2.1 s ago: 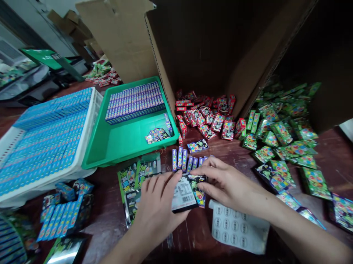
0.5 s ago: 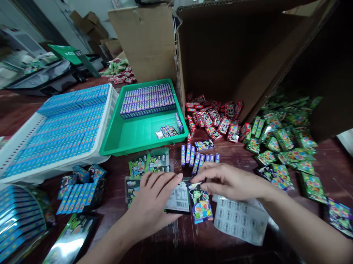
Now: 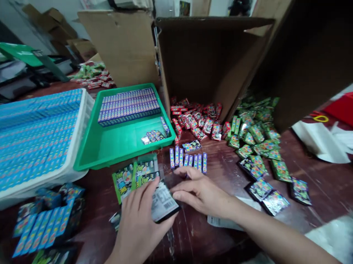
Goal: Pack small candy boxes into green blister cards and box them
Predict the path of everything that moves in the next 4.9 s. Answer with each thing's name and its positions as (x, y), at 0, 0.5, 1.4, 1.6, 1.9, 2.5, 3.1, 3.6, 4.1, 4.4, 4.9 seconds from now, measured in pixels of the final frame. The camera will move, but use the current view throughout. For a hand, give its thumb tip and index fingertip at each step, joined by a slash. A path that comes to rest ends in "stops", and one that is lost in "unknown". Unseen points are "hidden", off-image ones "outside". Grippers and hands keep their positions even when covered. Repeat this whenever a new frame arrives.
green blister card: (149, 207) (142, 211) (142, 211) (142, 211) (142, 211) (142, 211) (142, 211) (142, 251) (136, 254) (141, 262) (165, 251)
red candy box: hidden hidden (194, 202) (192, 225) (188, 224) outside outside (183, 250) (167, 252) hidden hidden
green candy box: hidden hidden hidden hidden (261, 165) (206, 261) outside (202, 244) (180, 263) (179, 259) (180, 225)
left hand: (168, 206)/(158, 180) (198, 143)/(197, 135) (197, 202)/(195, 183) (192, 225)/(195, 210) (193, 241)/(193, 205) outside/(186, 240) outside/(172, 223) outside/(155, 230) outside/(147, 231) outside/(147, 237) outside/(151, 229)
right hand: (178, 195)/(174, 192) (207, 133)/(207, 125) (262, 167)/(248, 153) (270, 170)/(254, 154) (261, 169)/(255, 152) outside/(217, 232) outside/(184, 252) outside/(180, 226) outside/(158, 230) outside/(160, 246) (183, 220)/(181, 200)

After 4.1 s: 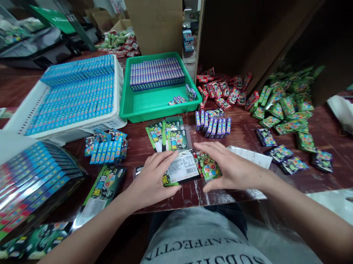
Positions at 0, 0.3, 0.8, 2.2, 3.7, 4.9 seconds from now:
green blister card: (171, 170) (175, 175) (195, 166) (200, 177) (224, 178) (183, 180)
green candy box: (210, 169) (210, 166) (210, 148) hidden hidden hidden
left hand: (176, 184)/(181, 154) (177, 187)/(181, 157) (199, 184)/(186, 151) (191, 152)/(191, 144) (238, 154)/(235, 154) (188, 158)/(182, 146)
right hand: (204, 191)/(194, 148) (210, 199)/(195, 157) (214, 143)/(211, 134) (211, 158)/(205, 152) (265, 148)/(263, 150) (250, 166)/(247, 158)

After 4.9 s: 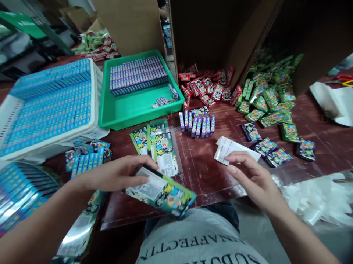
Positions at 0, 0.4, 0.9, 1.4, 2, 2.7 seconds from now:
green blister card: (161, 191) (166, 180) (169, 203) (158, 206) (151, 206) (143, 210)
left hand: (162, 170)/(159, 155) (151, 192)/(143, 185) (169, 185)/(166, 175) (150, 178)/(151, 170) (148, 182)/(149, 180) (145, 186)/(151, 182)
right hand: (228, 168)/(226, 160) (199, 174)/(208, 148) (185, 177)/(185, 152) (171, 177)/(178, 148) (158, 178)/(160, 154) (156, 180)/(153, 166)

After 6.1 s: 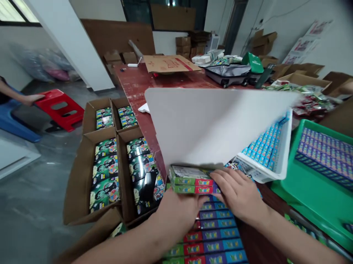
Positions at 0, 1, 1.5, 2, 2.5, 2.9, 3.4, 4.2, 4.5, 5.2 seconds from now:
green blister card: (193, 180) (194, 179) (199, 185) hidden hidden hidden hidden hidden hidden hidden
filled green display box: (204, 224) (204, 224) (207, 244) (204, 239) (201, 210) (194, 200) (180, 180) (172, 168) (169, 173) (169, 173)
right hand: (212, 189)/(209, 174) (200, 198)/(200, 174) (231, 209)/(231, 177) outside/(196, 262) (227, 256)/(213, 231) (229, 244)/(209, 232) (200, 225)/(190, 202) (186, 137)/(187, 132) (190, 140)/(189, 132) (188, 132)/(190, 137)

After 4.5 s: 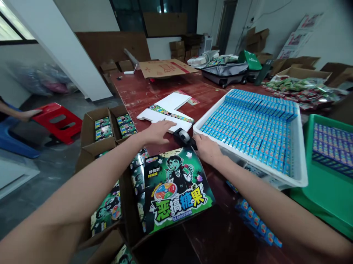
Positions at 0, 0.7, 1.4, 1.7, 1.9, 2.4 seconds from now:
black tape dispenser: (184, 138) (184, 140) (188, 142) (187, 141) (190, 144) (190, 144)
strip of clear tape: hidden hidden (197, 151) (206, 154) (225, 206) (203, 227)
left hand: (169, 141)/(177, 127) (177, 137)/(188, 134) (177, 138)/(188, 135) (179, 138)/(189, 128) (185, 173)/(187, 151) (198, 230)/(193, 198)
right hand: (195, 148)/(192, 139) (191, 140)/(194, 145) (196, 152)/(199, 152) (211, 156)/(208, 156) (231, 221)/(224, 205) (198, 225)/(205, 225)

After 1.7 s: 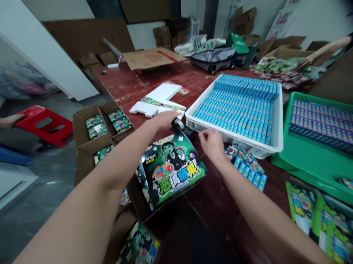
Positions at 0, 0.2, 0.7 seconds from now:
strip of clear tape: (197, 134) (214, 170) (199, 192)
left hand: (172, 124)/(180, 114) (180, 151)/(180, 132) (195, 194)/(189, 171)
right hand: (202, 135)/(200, 136) (218, 179)/(213, 169) (196, 191)/(201, 191)

